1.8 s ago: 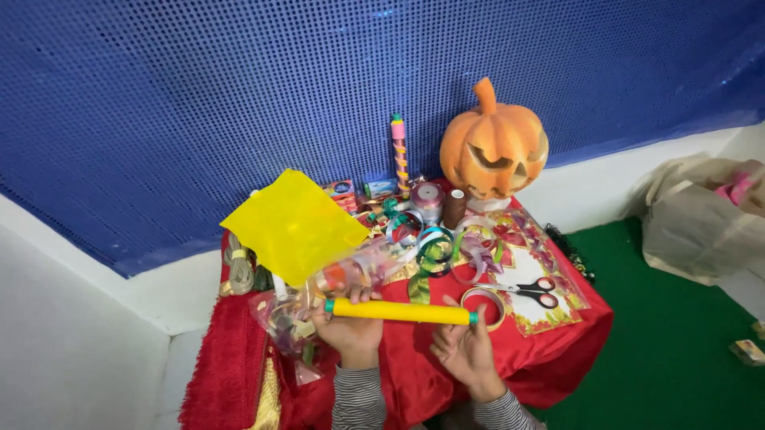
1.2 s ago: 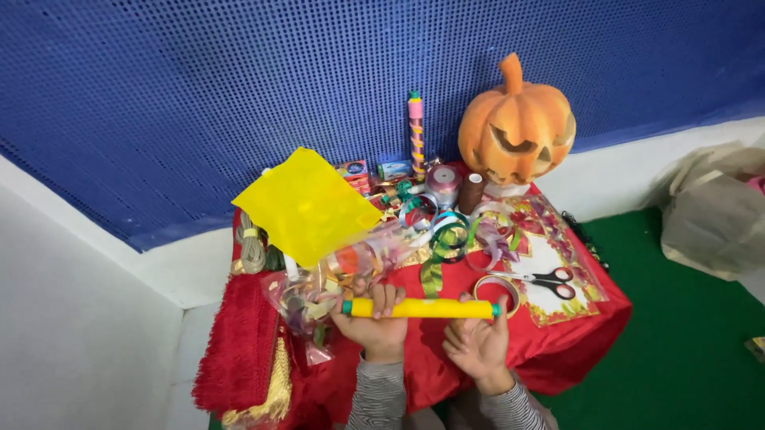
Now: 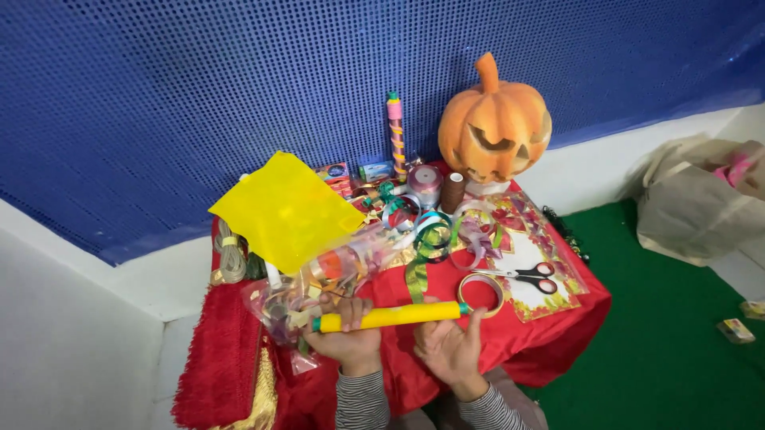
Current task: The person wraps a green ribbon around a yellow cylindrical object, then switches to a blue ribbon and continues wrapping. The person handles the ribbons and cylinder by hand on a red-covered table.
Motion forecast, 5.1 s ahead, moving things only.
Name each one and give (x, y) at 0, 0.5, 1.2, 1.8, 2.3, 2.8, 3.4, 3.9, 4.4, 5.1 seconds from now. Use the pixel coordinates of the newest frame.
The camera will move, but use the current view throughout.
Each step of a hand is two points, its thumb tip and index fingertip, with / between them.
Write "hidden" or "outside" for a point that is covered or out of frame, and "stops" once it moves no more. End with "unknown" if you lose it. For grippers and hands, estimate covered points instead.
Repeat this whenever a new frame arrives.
yellow cylinder with green ends: (391, 317) (442, 271) (438, 278) (439, 297) (438, 300) (461, 265) (527, 251) (534, 254) (517, 253) (505, 258)
left hand: (312, 317)/(327, 305) (327, 298)/(330, 259) (433, 233)/(448, 212) (513, 225)/(482, 227) (510, 226)/(479, 226) (443, 208)/(446, 181) (475, 330)/(476, 299) (480, 323)/(482, 310) (443, 311)/(434, 296) (404, 301)/(400, 296)
right hand: (484, 310)/(422, 299) (474, 259)/(462, 256) (432, 282)/(441, 273) (433, 281)/(440, 273) (436, 282)/(438, 270) (455, 262)/(466, 257) (527, 239)/(536, 243) (532, 242)/(540, 248) (519, 242)/(525, 240) (507, 247)/(509, 242)

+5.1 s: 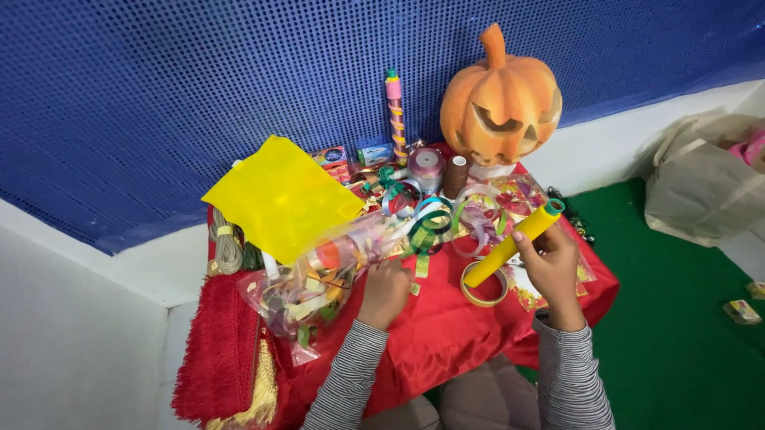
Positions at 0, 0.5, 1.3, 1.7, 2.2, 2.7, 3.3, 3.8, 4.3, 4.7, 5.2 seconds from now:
yellow cylinder with green ends: (514, 244) (498, 266) (483, 341) (478, 338) (472, 354) (361, 329) stops
shiny blue ribbon: (432, 219) (432, 219) (432, 219) (432, 219) (432, 219) (432, 219) (420, 217) (400, 166) (431, 153) (434, 147) (418, 186)
left hand: (409, 286)/(405, 281) (416, 297)/(400, 263) (478, 352)/(495, 357) (463, 325)/(489, 336) (461, 341)/(486, 380) (346, 320)/(371, 347) (335, 315)/(361, 343) (337, 317)/(361, 345) stops
right hand: (516, 232)/(519, 226) (513, 247)/(509, 246) (492, 303)/(478, 293) (494, 301)/(472, 297) (498, 309)/(466, 311) (441, 265)/(439, 256) (436, 234)/(434, 238) (423, 123)/(425, 119) (457, 75)/(459, 83) (475, 72)/(475, 84) (452, 161)/(459, 171)

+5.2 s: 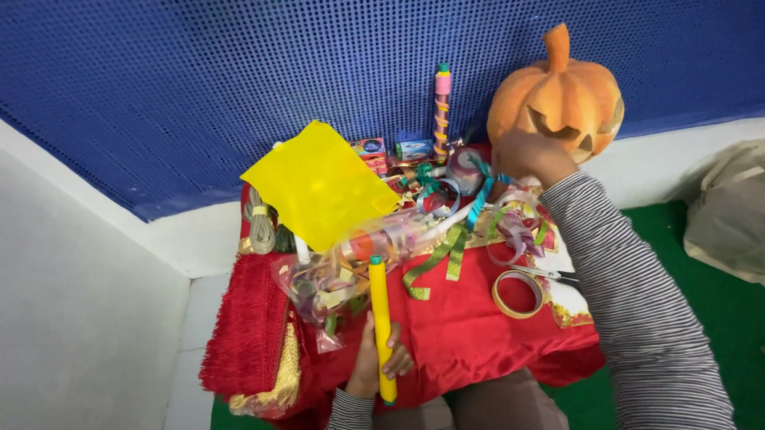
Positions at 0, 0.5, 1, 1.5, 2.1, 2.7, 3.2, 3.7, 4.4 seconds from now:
shiny blue ribbon: (482, 191) (469, 226) (469, 226) (469, 226) (469, 226) (469, 226) (444, 199) (426, 181) (555, 133)
pale lavender ribbon: (441, 196) (442, 193) (436, 203) (512, 90) (547, 256) (445, 166) (439, 201) stops
right hand: (499, 166)/(505, 177) (451, 202)/(459, 202) (442, 204)/(445, 209) (521, 73)/(524, 76) (577, 241)/(572, 252) (453, 130)/(453, 113) (436, 217)/(424, 217) (439, 186)/(434, 190) (564, 94)/(561, 102)

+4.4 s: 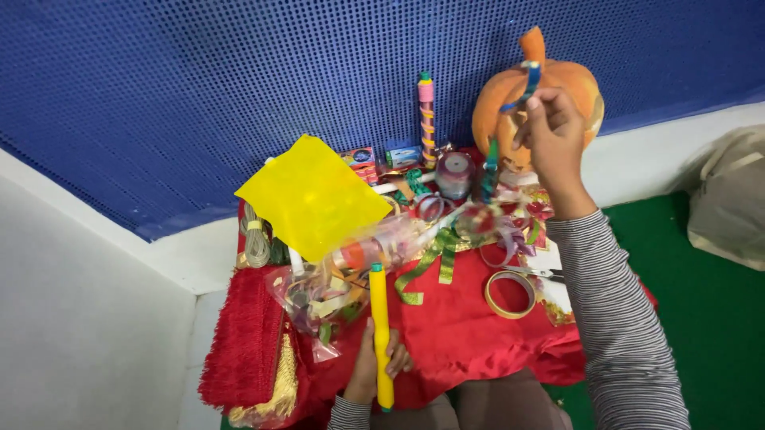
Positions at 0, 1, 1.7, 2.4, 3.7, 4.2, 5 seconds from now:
yellow cylinder with green ends: (381, 336) (379, 328) (403, 325) (349, 343) (364, 347) (363, 342) (367, 233)
shiny blue ribbon: (497, 137) (458, 222) (457, 274) (411, 337) (457, 357) (458, 354) (519, 352)
red bow with gold trim: (477, 222) (466, 264) (469, 325) (399, 308) (415, 309) (412, 308) (420, 242)
left hand: (368, 318)/(388, 354) (399, 316)/(395, 317) (426, 314)/(415, 317) (382, 326)/(376, 340) (399, 327)/(387, 337) (396, 325)/(386, 334) (395, 233)/(384, 219)
right hand: (533, 95)/(532, 103) (463, 219)/(460, 221) (466, 258)/(459, 262) (455, 348)/(441, 343) (436, 328)/(426, 311) (442, 330)/(425, 304) (507, 310)/(494, 283)

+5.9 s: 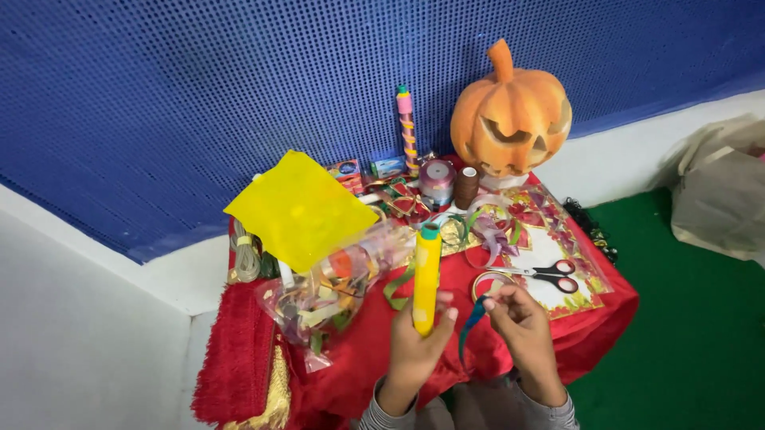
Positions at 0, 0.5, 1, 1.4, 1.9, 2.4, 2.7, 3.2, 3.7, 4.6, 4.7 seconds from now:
yellow cylinder with green ends: (426, 287) (442, 313) (431, 316) (433, 321) (431, 317) (418, 314) (411, 310) (425, 317) (425, 315) (423, 341) (423, 340)
shiny blue ribbon: (470, 324) (468, 348) (464, 314) (464, 311) (463, 318) (445, 344) (451, 335) (464, 352) (466, 350) (422, 402) (423, 403)
small beige piece of tape: hidden (491, 318) (476, 314) (477, 328) (475, 334) (467, 341) (553, 318) (529, 297) (524, 289) (515, 271) (510, 271)
left hand: (453, 310)/(447, 299) (469, 329)/(469, 323) (460, 326)/(453, 326) (460, 328)/(453, 333) (455, 325)/(452, 330) (442, 328)/(438, 332) (433, 321)/(429, 326) (441, 324)/(438, 332) (442, 321)/(437, 333) (431, 352)/(442, 359) (431, 351)/(441, 359)
right hand: (488, 301)/(489, 300) (478, 326)/(476, 323) (481, 314)/(470, 304) (466, 332)/(468, 324) (470, 330)/(467, 331) (460, 339)/(456, 339) (559, 317)/(559, 317) (524, 289)/(522, 293) (522, 286)/(519, 290) (517, 270)/(516, 273) (518, 269)/(513, 269)

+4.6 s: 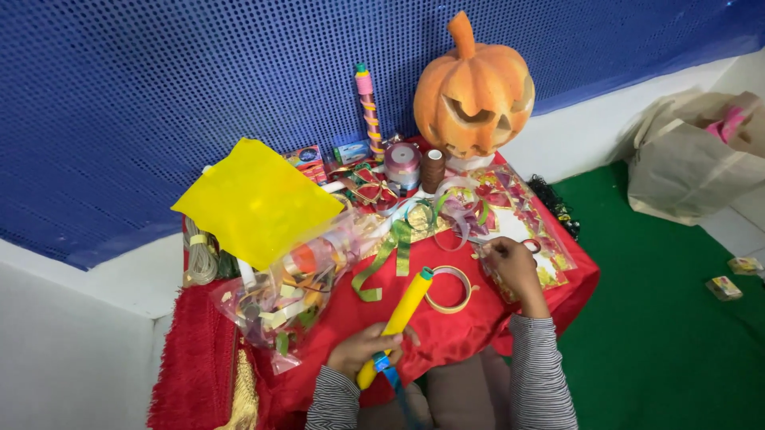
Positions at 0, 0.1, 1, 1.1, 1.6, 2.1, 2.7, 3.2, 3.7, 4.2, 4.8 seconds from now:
yellow cylinder with green ends: (396, 327) (395, 327) (396, 328) (396, 327) (398, 326) (397, 327) (398, 327) (405, 308) (408, 310) (406, 314) (394, 312)
shiny blue ribbon: (397, 388) (398, 389) (409, 401) (409, 401) (410, 401) (413, 403) (413, 404) (436, 351) (440, 349) (445, 346) (435, 353)
small beige piece of tape: (484, 250) (479, 250) (477, 257) (477, 257) (473, 260) (474, 258) (474, 272) (440, 307) (444, 313) (441, 311) (435, 313)
left hand: (404, 338)/(415, 343) (403, 337)/(415, 343) (406, 337)/(419, 341) (406, 336)/(419, 341) (408, 336)/(420, 341) (409, 336)/(420, 342) (409, 336)/(420, 342) (433, 318)/(429, 308) (438, 321)/(435, 319) (441, 319)/(441, 318) (430, 319)/(435, 311)
right hand: (486, 249)/(485, 251) (487, 248)/(483, 247) (478, 255)/(475, 253) (477, 258)/(474, 255) (473, 261)/(468, 256) (473, 258)/(470, 258) (478, 264)/(472, 267) (448, 309)/(441, 295) (448, 314)/(442, 304) (446, 318)/(449, 312) (433, 324)/(437, 311)

